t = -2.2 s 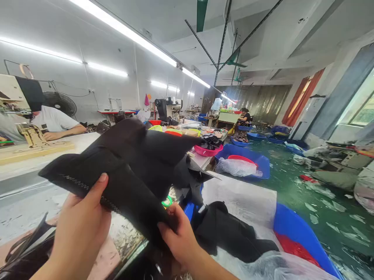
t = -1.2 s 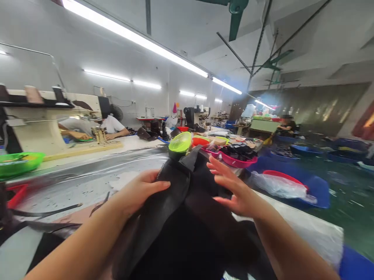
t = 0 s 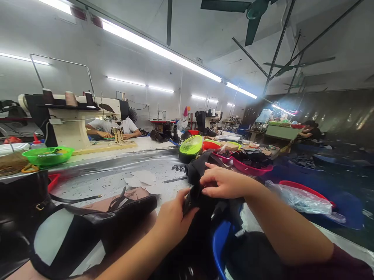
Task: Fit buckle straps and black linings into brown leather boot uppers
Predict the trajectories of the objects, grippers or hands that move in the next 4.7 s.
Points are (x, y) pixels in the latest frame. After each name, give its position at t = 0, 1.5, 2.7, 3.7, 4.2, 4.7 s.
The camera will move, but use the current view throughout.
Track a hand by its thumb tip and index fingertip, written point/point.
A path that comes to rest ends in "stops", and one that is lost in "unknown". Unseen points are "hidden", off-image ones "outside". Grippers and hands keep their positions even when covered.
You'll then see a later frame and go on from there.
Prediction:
black fabric boot lining: (196, 222) outside (113, 227) outside outside (69, 266)
brown leather boot upper with gold buckle: (91, 232) (91, 232) (95, 240) outside outside outside
left hand: (193, 207)/(191, 192) outside (110, 211)/(107, 209) (57, 271)/(59, 261) (51, 270)/outside (45, 254)/(37, 269)
right hand: (202, 191)/(205, 197) (154, 192)/(151, 198) (135, 225)/(133, 232) outside outside (101, 251)/(108, 259)

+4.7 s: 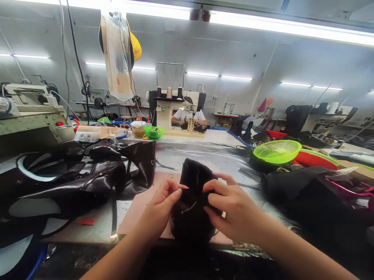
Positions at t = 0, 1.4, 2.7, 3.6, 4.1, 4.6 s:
black fabric boot lining: (192, 204) (197, 202) (182, 207) (183, 199) (184, 198) (190, 205)
brown leather boot upper with gold buckle: (193, 204) (198, 205) (184, 212) (184, 219) (185, 219) (197, 222)
left hand: (182, 188)/(175, 194) (199, 210)/(194, 195) (176, 199)/(170, 204) (177, 204)/(176, 194) (175, 207)/(176, 201) (180, 211)/(179, 216)
right hand: (209, 207)/(214, 217) (204, 197)/(209, 203) (190, 210)/(195, 215) (192, 196)/(202, 201) (195, 200)/(202, 202) (198, 205)/(207, 208)

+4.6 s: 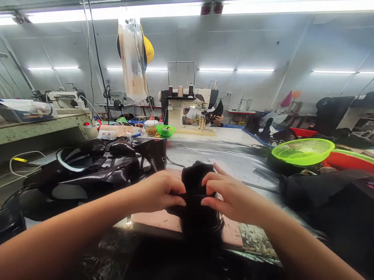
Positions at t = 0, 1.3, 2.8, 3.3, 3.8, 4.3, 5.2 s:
black fabric boot lining: (195, 198) (207, 198) (208, 185) (218, 179) (223, 175) (220, 170) (204, 173)
brown leather boot upper with gold buckle: (200, 214) (210, 235) (201, 224) (209, 216) (225, 214) (227, 210) (217, 211)
left hand: (185, 203)/(184, 208) (195, 206)/(194, 209) (196, 200)/(218, 192) (203, 187)/(221, 188) (216, 183)/(211, 179) (217, 181)/(211, 182) (218, 200)/(218, 209)
right hand: (203, 199)/(212, 203) (217, 212)/(227, 214) (221, 188)/(227, 195) (232, 184)/(244, 193) (230, 182)/(232, 184) (226, 177)/(236, 178) (225, 195)/(221, 199)

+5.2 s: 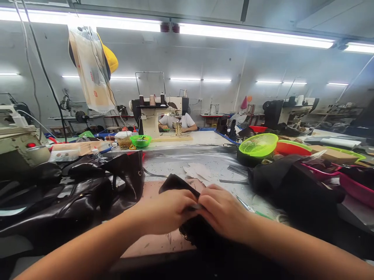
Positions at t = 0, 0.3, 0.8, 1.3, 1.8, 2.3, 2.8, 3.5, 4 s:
black fabric boot lining: (180, 187) (181, 221) hidden hidden hidden hidden hidden hidden hidden
brown leather boot upper with gold buckle: (196, 227) (184, 234) (197, 237) (194, 237) (184, 224) (181, 223) (182, 226) (173, 227) (175, 222)
left hand: (196, 214)/(197, 223) (193, 262)/(200, 277) (162, 218)/(167, 222) (157, 230)/(167, 234) (156, 249)/(158, 249) (153, 248)/(170, 241) (146, 249)/(164, 242) (135, 251)/(144, 245) (139, 213)/(152, 215)
right hand: (200, 208)/(198, 212) (211, 247)/(209, 248) (234, 154)/(231, 158) (212, 214)/(216, 221) (204, 225)/(204, 223) (202, 217)/(198, 214) (197, 224)/(192, 220) (201, 223)/(196, 227) (206, 231)/(201, 230)

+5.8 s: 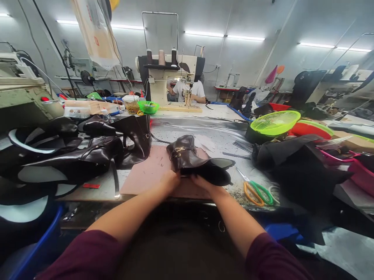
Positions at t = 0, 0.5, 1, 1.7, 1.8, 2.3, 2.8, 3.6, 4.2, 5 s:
black fabric boot lining: (202, 172) (198, 171) (200, 173) (187, 166) (187, 163) (182, 173) (190, 171) (192, 173) (190, 170) (180, 173)
brown leather boot upper with gold buckle: (192, 159) (190, 160) (192, 160) (186, 161) (187, 159) (181, 158) (186, 154) (186, 153) (185, 151) (183, 149)
left hand: (177, 176)/(180, 171) (179, 177)/(183, 174) (176, 182)/(180, 181) (188, 139)/(190, 139) (186, 138)/(189, 138) (189, 212)/(193, 194) (182, 180)/(182, 179) (180, 179)/(179, 182) (202, 212)/(200, 184) (202, 191)/(206, 183)
right hand: (191, 173)/(189, 167) (193, 171)/(190, 167) (209, 188)/(207, 188) (192, 160)/(189, 159) (196, 154)/(192, 151) (190, 163)/(188, 156) (197, 181)/(195, 177) (199, 178)/(199, 175) (203, 172)/(204, 174) unknown

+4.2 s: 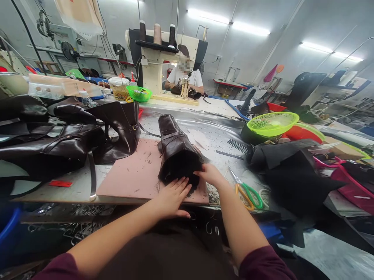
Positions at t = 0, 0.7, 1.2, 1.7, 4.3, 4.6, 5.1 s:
black fabric boot lining: (180, 171) (169, 174) (167, 174) (179, 172) (172, 176) (166, 171) (171, 172)
brown leather boot upper with gold buckle: (176, 149) (175, 146) (181, 161) (183, 158) (180, 158) (179, 158) (185, 150)
left hand: (190, 219)/(191, 186) (192, 195)/(197, 186) (159, 188)/(160, 187) (179, 186)/(179, 166) (170, 174)/(173, 167) (159, 206)/(165, 185) (164, 166)/(168, 164)

